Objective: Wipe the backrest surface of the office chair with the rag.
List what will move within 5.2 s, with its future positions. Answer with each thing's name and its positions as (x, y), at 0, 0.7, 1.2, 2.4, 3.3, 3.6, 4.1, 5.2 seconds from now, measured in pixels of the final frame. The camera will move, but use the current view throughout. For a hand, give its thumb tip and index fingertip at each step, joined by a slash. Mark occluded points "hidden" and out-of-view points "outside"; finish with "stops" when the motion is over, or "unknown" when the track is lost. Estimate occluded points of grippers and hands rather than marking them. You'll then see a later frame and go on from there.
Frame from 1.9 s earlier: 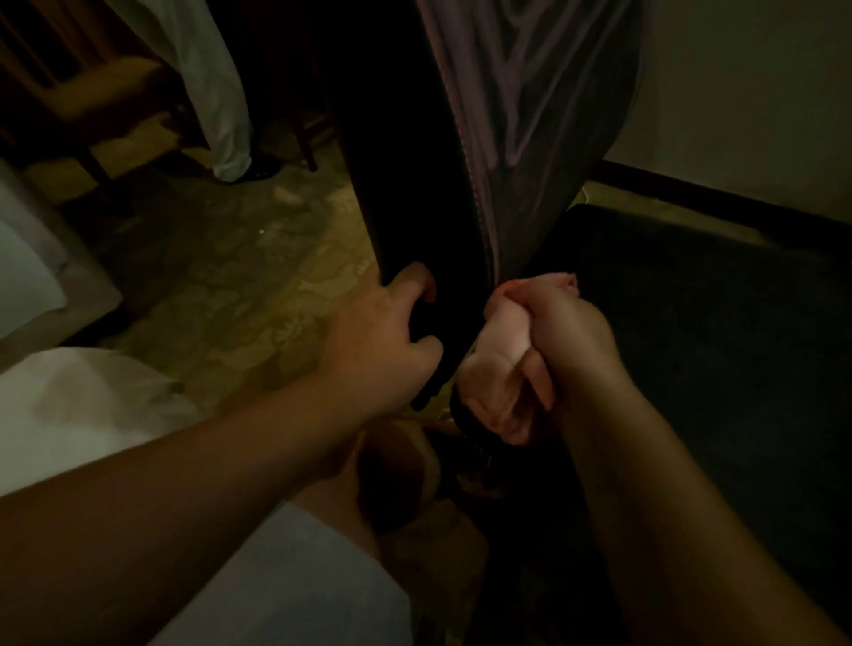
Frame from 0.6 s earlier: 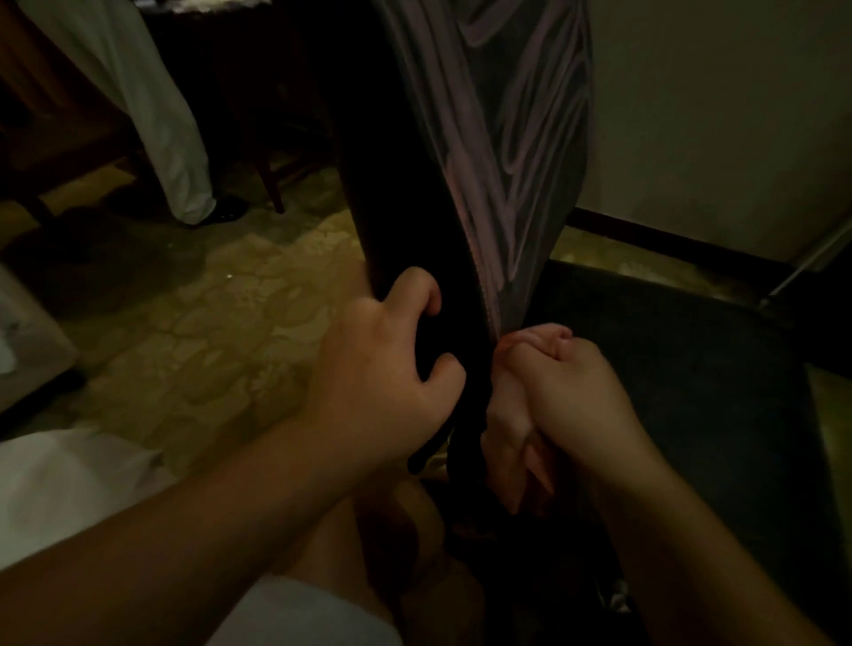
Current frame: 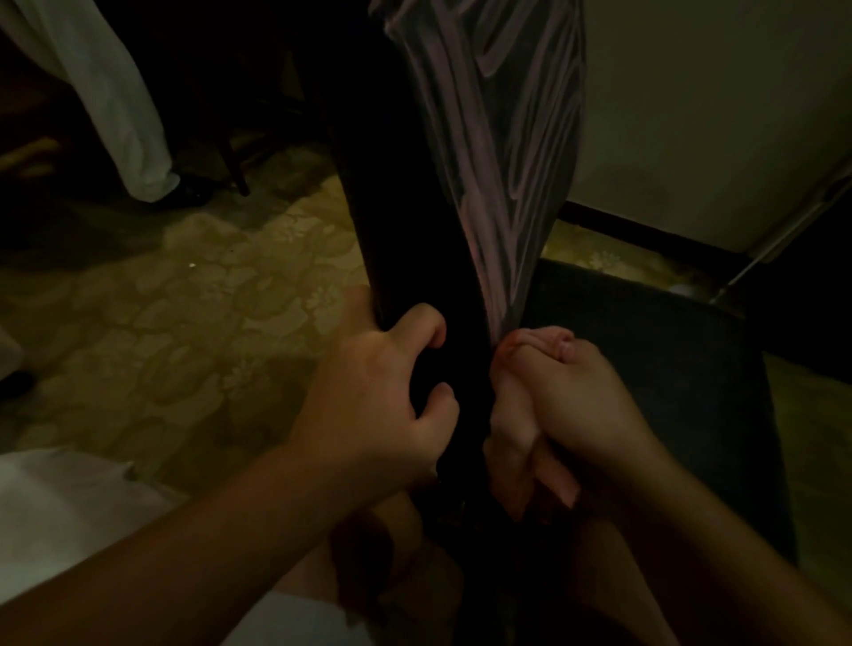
pink rag: (516, 413) (534, 417) (545, 420) (568, 416) (590, 333) (585, 308) (553, 324) (662, 484)
black office chair: (499, 273) (529, 257) (528, 250) (499, 201) (465, 134) (461, 109) (464, 102) (572, 253)
left hand: (450, 381)/(438, 341) (474, 372)/(455, 310) (472, 379)/(458, 324) (443, 344)/(442, 287) (445, 348)/(446, 294) (451, 349)/(455, 285) (445, 354)/(449, 294) (436, 172)/(413, 107)
right hand: (510, 356)/(494, 376) (529, 357)/(519, 384) (521, 343)/(521, 378) (476, 294)/(474, 325) (478, 228)/(470, 249) (457, 193)/(461, 225) (430, 207)/(431, 228) (637, 397)/(630, 402)

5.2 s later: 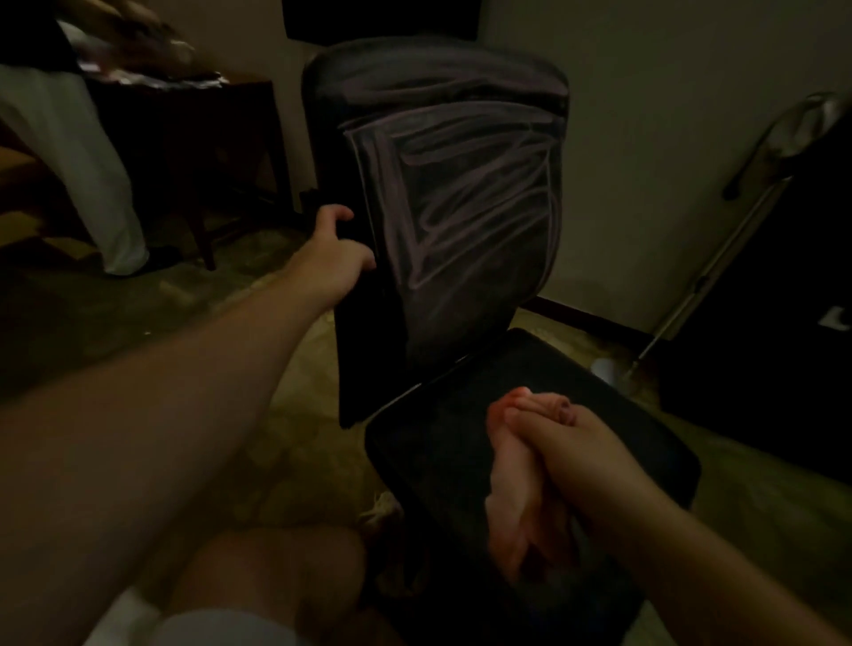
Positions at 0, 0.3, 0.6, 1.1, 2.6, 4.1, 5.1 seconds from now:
pink rag: (519, 480) (576, 499) (632, 470) (619, 555) (611, 623) (665, 620) (664, 583)
black office chair: (466, 320) (531, 326) (579, 338) (579, 338) (726, 519) (684, 503) (666, 496)
left hand: (369, 261)/(355, 218) (500, 342)/(490, 302) (638, 453)/(637, 444) (648, 534)/(629, 524) (635, 602)/(619, 589) (678, 608)/(675, 605) (675, 571)/(661, 577)
right hand: (501, 417)/(498, 422) (574, 450)/(568, 442) (622, 469)/(610, 445) (698, 559)/(673, 529) (732, 617)/(720, 622) (741, 604)/outside (746, 601)/outside

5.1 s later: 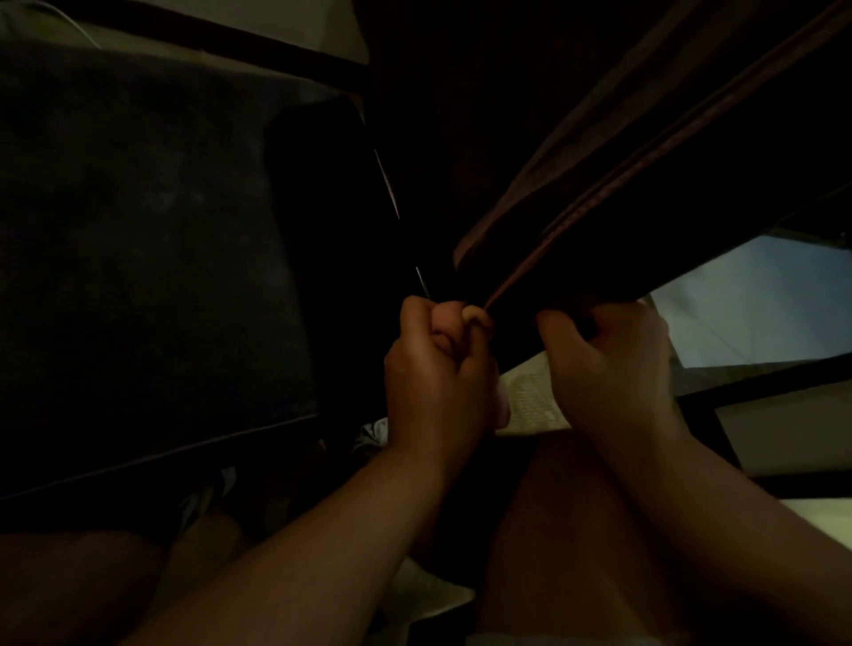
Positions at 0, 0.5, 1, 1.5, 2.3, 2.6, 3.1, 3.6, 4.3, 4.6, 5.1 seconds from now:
pink rag: (462, 333) (483, 386) (458, 319) (462, 311) (484, 291) (530, 287) (498, 294) (546, 226) (590, 205) (622, 159) (735, 71)
black office chair: (466, 187) (471, 179) (468, 184) (474, 184) (541, 118) (578, 73) (610, 63) (608, 49) (629, 40) outside outside
left hand: (470, 313)/(457, 328) (494, 358)/(486, 371) (473, 300)/(464, 321) (477, 280)/(468, 301) (506, 266)/(484, 292) (548, 267)/(531, 287) (513, 256)/(500, 283) (574, 219)/(545, 239) (630, 178)/(593, 204) (653, 148)/(632, 156) (760, 80)/(716, 95)
right hand: (552, 310)/(564, 360) (572, 286)/(562, 352) (564, 284)/(554, 354) (563, 286)/(564, 356) (642, 273)/(611, 282) (682, 238)/(643, 271) (671, 256)/(641, 279) (673, 253)/(639, 274) (671, 262)/(640, 277) (783, 203)/(751, 194) (791, 199)/(763, 203)

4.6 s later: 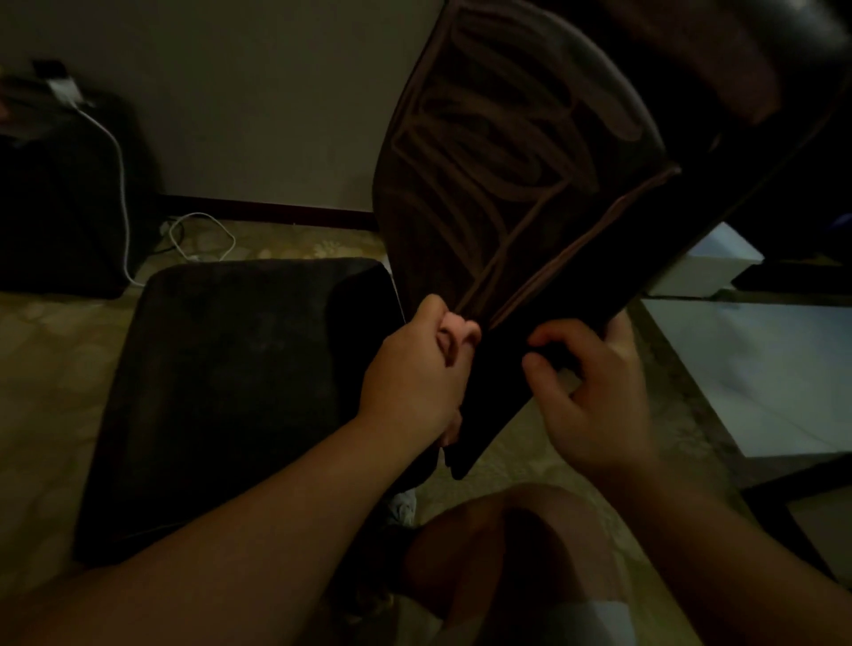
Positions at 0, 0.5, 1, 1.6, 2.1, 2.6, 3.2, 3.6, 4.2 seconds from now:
pink rag: (457, 338) (480, 309) (492, 297) (510, 285) (583, 206) (605, 200) (550, 248) (426, 408) (322, 434)
black office chair: (459, 266) (476, 244) (487, 234) (494, 210) (491, 167) (503, 159) (488, 194) (441, 268) (339, 239)
left hand: (475, 330)/(457, 339) (496, 309)/(470, 321) (509, 299)/(486, 301) (526, 289)/(510, 286) (605, 212)/(576, 210) (622, 207)/(600, 207) (571, 249)/(544, 252) (440, 407)/(422, 407) (330, 410)/(321, 401)
right hand: (530, 356)/(531, 348) (536, 353)/(536, 353) (536, 357)/(532, 357) (538, 358)/(531, 354) (576, 316)/(568, 314) (581, 322)/(567, 317) (573, 321)/(572, 312) (569, 300)/(574, 280) (351, 417)/(361, 382)

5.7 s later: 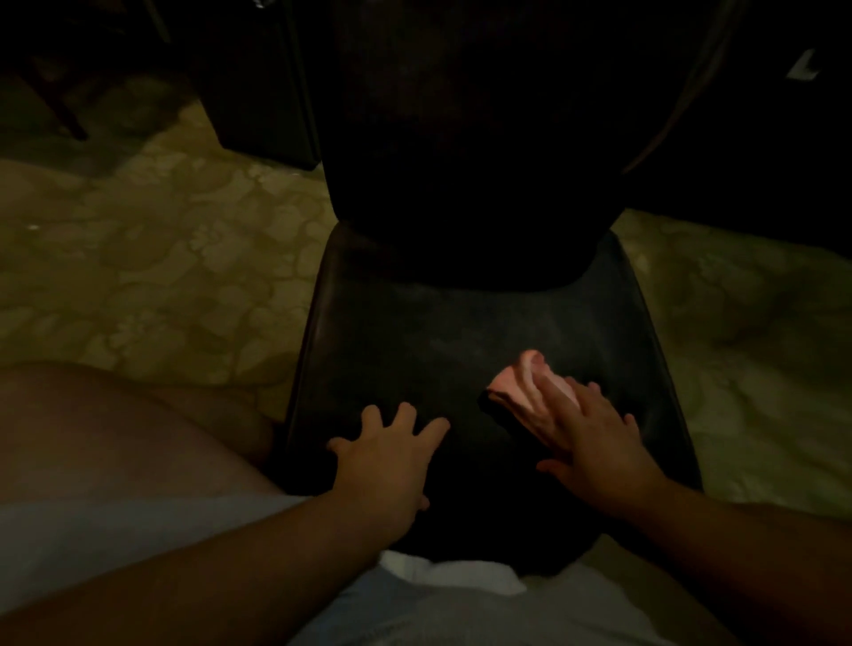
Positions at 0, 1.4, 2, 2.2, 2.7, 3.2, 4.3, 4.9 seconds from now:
pink rag: (530, 394) (544, 221) outside outside outside outside outside outside
black office chair: (479, 246) (516, 103) (516, 103) (516, 103) (516, 103) (516, 103) (537, 34) (538, 29)
left hand: (420, 505)/(443, 422) (527, 213)/(530, 216) outside outside outside outside outside outside
right hand: (534, 466)/(543, 364) (540, 187)/(528, 167) outside outside outside outside outside outside

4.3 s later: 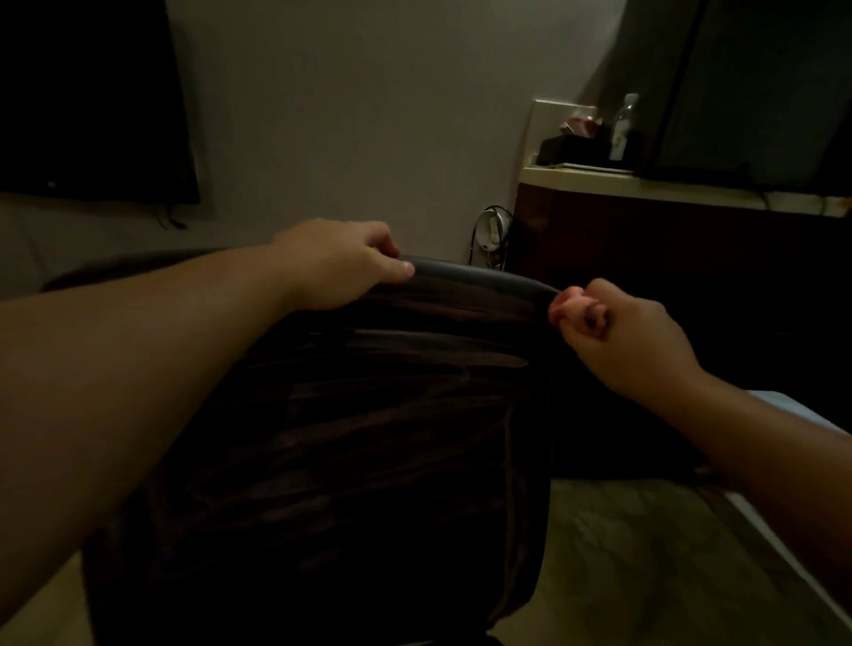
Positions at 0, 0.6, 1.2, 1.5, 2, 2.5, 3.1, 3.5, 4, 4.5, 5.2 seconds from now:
pink rag: (576, 312) (547, 303) (541, 312) (568, 312) (481, 307) (467, 282) (449, 278) (446, 243) (395, 251) (321, 267) (324, 249)
left hand: (418, 265)/(397, 261) (414, 273)/(402, 258) (399, 271)/(394, 255) (407, 277)/(401, 262) (399, 268)/(392, 246) (339, 260)/(329, 252) (329, 266)/(329, 241) (289, 260)/(289, 231) (205, 249)/(216, 249) (210, 252)/(220, 243) (148, 211)/(159, 255)
right hand: (559, 317)/(576, 316) (531, 305)/(554, 304) (529, 323)/(550, 312) (553, 319)/(577, 316) (470, 312)/(486, 298) (456, 290)/(476, 282) (435, 290)/(453, 278) (428, 252)/(450, 253) (377, 266)/(397, 264) (312, 279)/(338, 276) (310, 268)/(344, 265)

